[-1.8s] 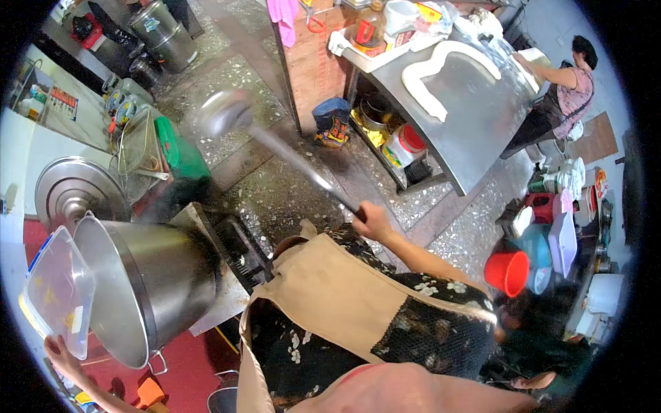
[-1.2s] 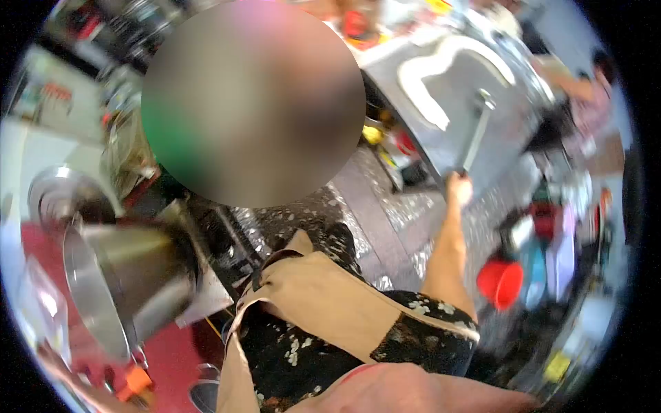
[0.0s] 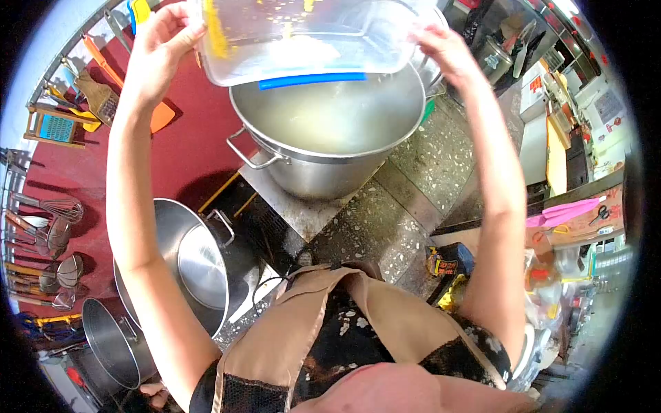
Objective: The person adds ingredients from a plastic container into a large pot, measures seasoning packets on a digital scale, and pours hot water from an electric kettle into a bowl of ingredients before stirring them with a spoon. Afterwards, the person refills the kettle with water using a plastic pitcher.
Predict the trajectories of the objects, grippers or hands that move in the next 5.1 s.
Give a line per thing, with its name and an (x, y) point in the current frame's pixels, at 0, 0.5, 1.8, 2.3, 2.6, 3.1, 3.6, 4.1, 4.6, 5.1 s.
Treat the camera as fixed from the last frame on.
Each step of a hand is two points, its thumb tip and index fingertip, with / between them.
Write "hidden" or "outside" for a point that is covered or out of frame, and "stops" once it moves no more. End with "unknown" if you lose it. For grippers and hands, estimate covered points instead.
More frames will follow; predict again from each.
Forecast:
long-handled metal ladle: (505, 367) (505, 367) (505, 367) (505, 367) (505, 367) (505, 367) (505, 367) (505, 367) (487, 367) (438, 288)
clear plastic container with blue clips: (308, 39) (337, 73) (305, 114) (332, 82) (337, 86) (338, 80) (518, 156) (485, 302) (375, 290) (307, 267)
left hand: (200, 23)/(200, 16) (210, 83)/(197, 62) (168, 242)/(156, 230) (170, 233)/(160, 219) (170, 233)/(160, 220) (185, 220)/(179, 207) (461, 235)/(467, 227) (459, 319)/(461, 318) (351, 314)/(350, 314) (293, 300)/(296, 301)
right hand: (415, 34)/(410, 27) (360, 43)/(365, 26) (313, 101)/(322, 91) (343, 84)/(349, 70) (348, 80)/(355, 67) (362, 73)/(372, 58) (525, 207)/(542, 210) (496, 346)/(500, 347) (474, 362)/(467, 367) (420, 345)/(421, 344)

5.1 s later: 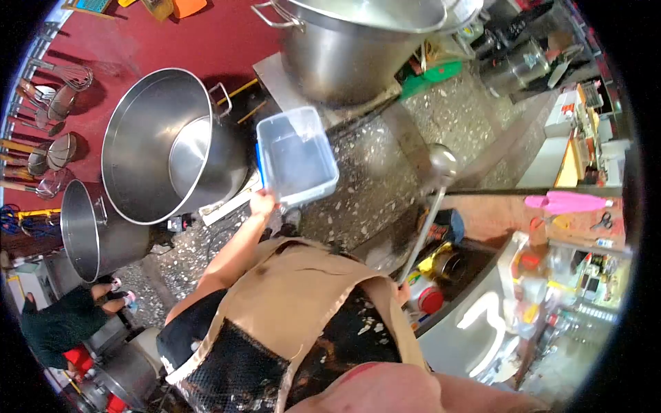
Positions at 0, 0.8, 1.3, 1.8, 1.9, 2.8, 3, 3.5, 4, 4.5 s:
long-handled metal ladle: (428, 222) (427, 1) (404, 22) (360, 14) (356, 10) (365, 13) (264, 64) (281, 82) (285, 90) (285, 90)
clear plastic container with blue clips: (296, 157) (298, 149) (305, 167) (303, 192) (303, 201) (260, 253) (251, 256) (252, 276) (238, 300) (216, 395)
left hand: (272, 188)/(275, 192) (289, 190)/(293, 197) (308, 212)/(310, 214) (313, 237)/(315, 239) (312, 244)/(313, 247) (270, 291)/(271, 290) (268, 295)/(270, 292) (280, 308)/(281, 308) (265, 332)/(268, 330) (248, 399)/(246, 399)
right hand: (395, 284)/(397, 283) (471, 0)/outside (430, 18)/(419, 19) (374, 18)/(375, 17) (370, 14)/(375, 15) (411, 65)/(412, 45) (320, 103)/(318, 93) (296, 112)/(300, 104) (283, 133)/(286, 116) (233, 256)/(235, 248)

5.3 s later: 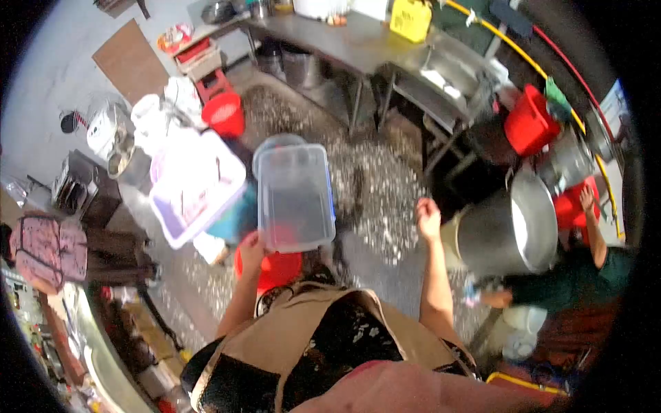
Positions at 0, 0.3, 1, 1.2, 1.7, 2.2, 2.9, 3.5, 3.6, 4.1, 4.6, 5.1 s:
clear plastic container with blue clips: (295, 197) (314, 98) (306, 21) (307, 14) hidden hidden hidden hidden hidden hidden hidden hidden
left hand: (263, 234)/(266, 231) (289, 121)/(291, 120) (301, 35)/(298, 37) (313, 28)/(307, 27) (433, 153)/(448, 155) (445, 326)/(460, 327) outside unknown
right hand: (420, 212)/(418, 211) (408, 201)/(407, 204) (389, 67)/(390, 70) (395, 132)/(395, 137) (308, 219)/(308, 216) (337, 381)/(340, 381) outside unknown

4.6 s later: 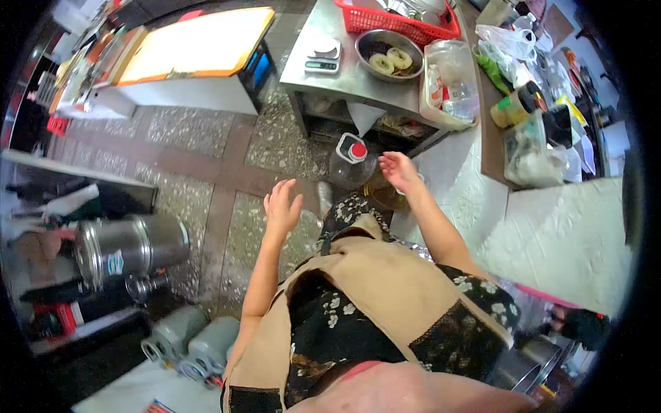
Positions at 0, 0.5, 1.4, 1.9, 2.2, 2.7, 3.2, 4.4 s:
white and orange seasoning packet: (435, 87) (435, 87) (435, 87) (450, 49) (408, 46) (385, 36) (355, 63) (355, 63)
left hand: (300, 196)/(292, 180) (268, 90)/(267, 82) (314, 38)/(319, 34) outside outside outside (288, 16)/(293, 16) (260, 31)/(265, 31)
right hand: (388, 151)/(382, 153) (332, 66)/(344, 68) (419, 65)/(436, 66) (441, 21)/(442, 15) (396, 6)/(410, 7) (355, 15)/(358, 13) (333, 45)/(347, 42) (328, 46)/(343, 40)

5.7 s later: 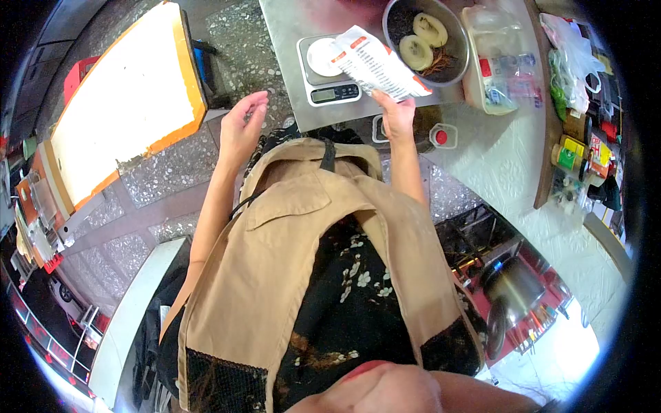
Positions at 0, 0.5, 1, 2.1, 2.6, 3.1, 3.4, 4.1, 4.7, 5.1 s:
white and orange seasoning packet: (378, 65) (380, 66) (384, 64) (378, 51) (381, 53) (382, 52) (387, 53) (390, 58) (387, 61) (384, 62)
left hand: (263, 108)/(265, 96) (263, 106)/(264, 94) (259, 104)/(260, 92) (248, 121)/(243, 108) (253, 122)/(249, 107) (257, 120)/(252, 105) (258, 121)/(255, 106) (259, 119)/(258, 105) unknown
right hand: (375, 93)/(386, 74) (376, 95)/(388, 74) (380, 95)/(391, 76) (385, 82)/(383, 69) (387, 83)/(384, 70) (390, 84)/(386, 72) (394, 84)/(389, 77) (396, 90)/(394, 77) (389, 91)/(398, 71) (388, 92)/(396, 70)

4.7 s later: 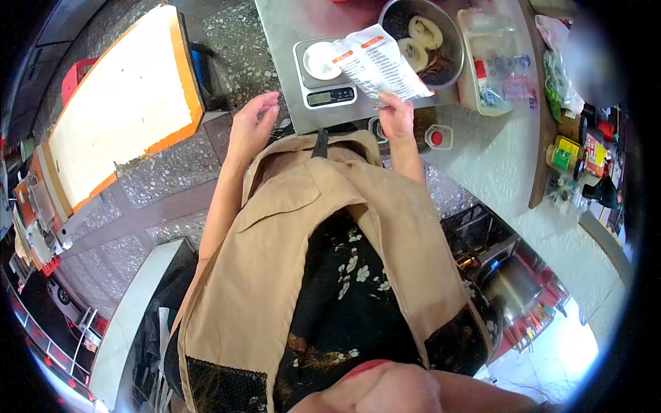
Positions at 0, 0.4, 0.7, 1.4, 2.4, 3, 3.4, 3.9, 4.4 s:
white and orange seasoning packet: (380, 65) (377, 66) (378, 64) (377, 66) (384, 67) (406, 77) (411, 84) (414, 87) (483, 94)
right hand: (382, 95)/(391, 74) (381, 96)/(389, 74) (379, 95)/(387, 76) (380, 96)/(388, 76) (392, 100)/(371, 71) (408, 108)/(392, 78) (411, 115)/(398, 83) (413, 118)/(402, 87) (460, 108)/(461, 75)

